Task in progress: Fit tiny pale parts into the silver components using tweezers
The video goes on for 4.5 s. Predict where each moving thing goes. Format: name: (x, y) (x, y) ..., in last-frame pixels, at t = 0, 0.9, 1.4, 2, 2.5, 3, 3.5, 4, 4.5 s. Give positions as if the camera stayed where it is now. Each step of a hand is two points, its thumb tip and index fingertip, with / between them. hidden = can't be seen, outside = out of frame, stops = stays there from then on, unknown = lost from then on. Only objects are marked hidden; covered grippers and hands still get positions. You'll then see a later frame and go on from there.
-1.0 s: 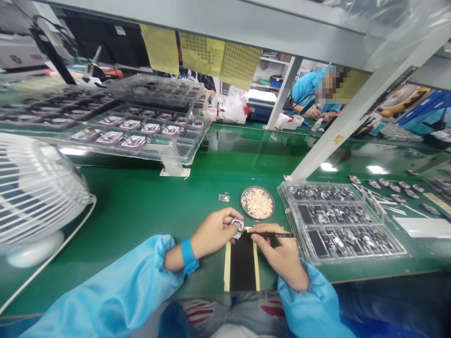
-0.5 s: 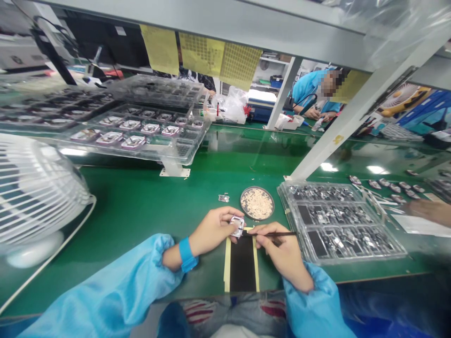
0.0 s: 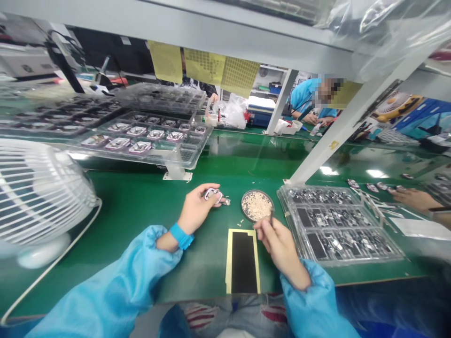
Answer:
black tweezers: (271, 219) (260, 214) (259, 207) (258, 207) (258, 207) (259, 210) (258, 207) (258, 211) (257, 213)
silver and purple housing: (213, 195) (230, 210) (238, 211) (238, 209) (239, 210) (240, 213) (241, 215) (242, 218) (243, 221)
small dark circuit module: (225, 201) (240, 213) (240, 211) (239, 209) (240, 210) (241, 212) (241, 215) hidden hidden
left hand: (222, 192)/(218, 185) (231, 206)/(234, 201) (236, 222)/(242, 201) (241, 219)/(240, 199) (239, 218)/(241, 201) (243, 221)/(242, 203) (239, 223)/(244, 205) (241, 223)/(248, 210) (242, 224)/(248, 215)
right hand: (262, 221)/(255, 230) (246, 215)/(245, 211) (243, 212)/(245, 220) (244, 211)/(245, 221) (244, 211)/(246, 221) (243, 214)/(247, 208) (243, 215)/(244, 209) (239, 218)/(243, 217) (239, 221)/(243, 222)

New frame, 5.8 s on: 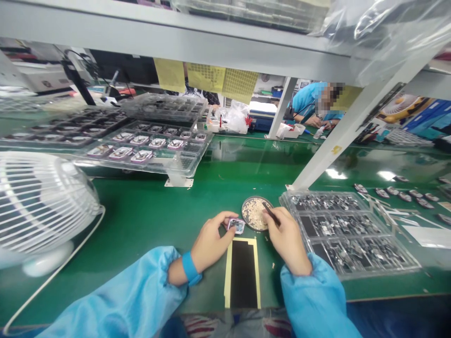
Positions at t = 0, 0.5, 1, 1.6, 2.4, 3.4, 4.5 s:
black tweezers: (271, 214) (278, 238) (284, 239) (280, 235) (273, 236) (275, 248) (273, 246)
silver and purple housing: (236, 225) (214, 170) (207, 154) hidden hidden hidden hidden
silver and purple housing: (175, 144) (175, 144) (175, 144) (199, 183) (236, 244) stops
left hand: (233, 228)/(238, 217) (217, 179)/(214, 167) (198, 162)/(202, 161) (180, 146)/(178, 138) (241, 241)/(246, 238) stops
right hand: (267, 213)/(264, 214) (270, 237)/(266, 234) (272, 237)/(270, 236) (277, 232)/(271, 235) (264, 237)/(263, 236) (262, 247)/(259, 246) (262, 248)/(260, 250)

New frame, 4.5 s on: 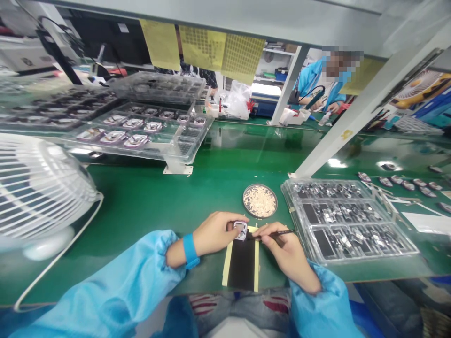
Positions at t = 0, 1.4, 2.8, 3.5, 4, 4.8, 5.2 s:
black tweezers: (275, 233) (295, 224) (261, 212) stops
silver and purple housing: (240, 230) (243, 220) (239, 211) (241, 212) (242, 213) stops
small dark circuit module: hidden (275, 227) (241, 214) (242, 213) (242, 214) (243, 214) hidden
left hand: (242, 227)/(249, 222) (243, 218)/(248, 211) (240, 218)/(241, 198) (244, 222)/(245, 204) (243, 220)/(245, 203) (248, 221)/(248, 205) (245, 219)/(247, 214)
right hand: (263, 234)/(261, 236) (283, 223)/(290, 225) (245, 217)/(244, 219) (244, 212)/(246, 222) (245, 212)/(248, 226) (243, 215)/(246, 214) (242, 215)/(250, 218)

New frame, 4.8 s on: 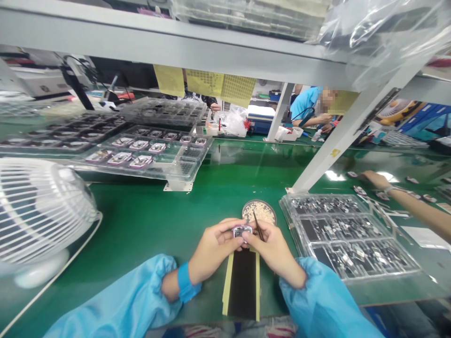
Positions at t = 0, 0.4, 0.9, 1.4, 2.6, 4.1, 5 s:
black tweezers: (258, 226) (259, 227) (265, 223) (254, 235) (281, 238) (274, 240) (281, 249)
silver and purple housing: (242, 232) (242, 235) (240, 229) (238, 231) (205, 181) stops
silver and purple housing: (201, 142) (201, 142) (201, 142) (201, 142) hidden (235, 248) (239, 248)
left hand: (247, 239)/(247, 223) (245, 237)/(247, 232) (235, 230)/(245, 223) (235, 232)/(244, 224) (207, 140)/(208, 141) (239, 254)/(247, 242) (246, 245)/(245, 241)
right hand: (242, 234)/(245, 232) (242, 234)/(249, 236) (250, 224)/(249, 218) (245, 234)/(240, 230) (271, 243)/(268, 244) (259, 243)/(259, 243) (263, 247)/(261, 247)

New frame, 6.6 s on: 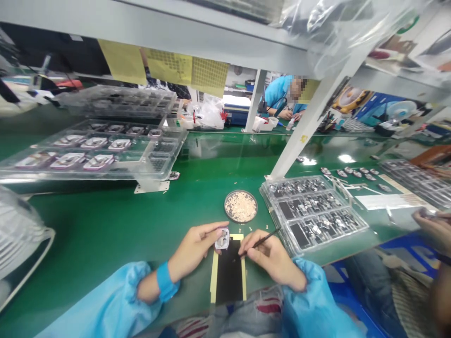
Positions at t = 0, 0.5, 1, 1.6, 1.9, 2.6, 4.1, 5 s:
black tweezers: (262, 240) (281, 186) (261, 217) (236, 226) (236, 223) (235, 222) (240, 232) (234, 233)
silver and purple housing: (222, 238) (220, 239) (218, 237) (220, 228) (222, 227) (222, 229) (220, 228) (215, 228)
small dark circuit module: hidden hidden (251, 217) (221, 229) (222, 228) (222, 230) hidden hidden
left hand: (226, 230)/(230, 224) (230, 238)/(226, 231) (220, 223)/(223, 230) (221, 242)/(224, 217) (224, 239)/(225, 218) (226, 235)/(227, 222) (220, 231)/(227, 226) (216, 230)/(223, 223)
right hand: (253, 247)/(251, 253) (273, 189)/(277, 186) (250, 219)/(252, 216) (226, 231)/(231, 241) (227, 228)/(232, 240) (221, 234)/(227, 227) (231, 232)/(225, 230) (232, 230)/(232, 234)

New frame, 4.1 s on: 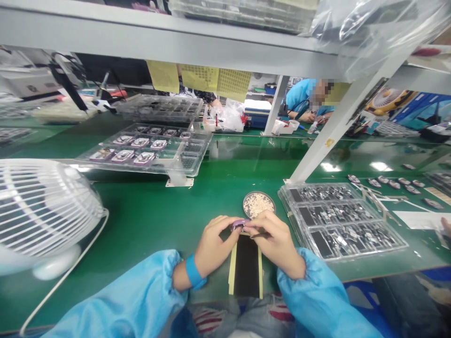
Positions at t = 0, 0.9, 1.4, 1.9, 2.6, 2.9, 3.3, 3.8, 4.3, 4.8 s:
black tweezers: (259, 230) (252, 231) (274, 221) (284, 218) (272, 222) (271, 222) (269, 223) (278, 219) (282, 230) (282, 232)
silver and purple housing: (240, 224) (235, 224) (212, 173) hidden hidden hidden hidden hidden hidden hidden
silver and purple housing: (159, 144) (159, 144) (159, 144) (160, 144) (161, 144) (162, 145) (179, 142) (242, 235) stops
left hand: (240, 227)/(246, 223) (235, 226)/(242, 221) (213, 172)/(209, 165) (159, 140)/(164, 141) (163, 148)/(161, 143) (165, 149)/(161, 141) (182, 144)/(182, 128) (245, 235)/(246, 228) (247, 232)/(247, 228) (247, 232)/(243, 226)
right hand: (250, 229)/(245, 226) (251, 228)/(250, 231) (265, 222)/(265, 222) (273, 223)/(273, 230) (261, 227)/(262, 228) (261, 226)/(261, 226) (258, 229)/(260, 227) (264, 225)/(269, 224) (271, 231)/(276, 230) (266, 234)/(269, 232)

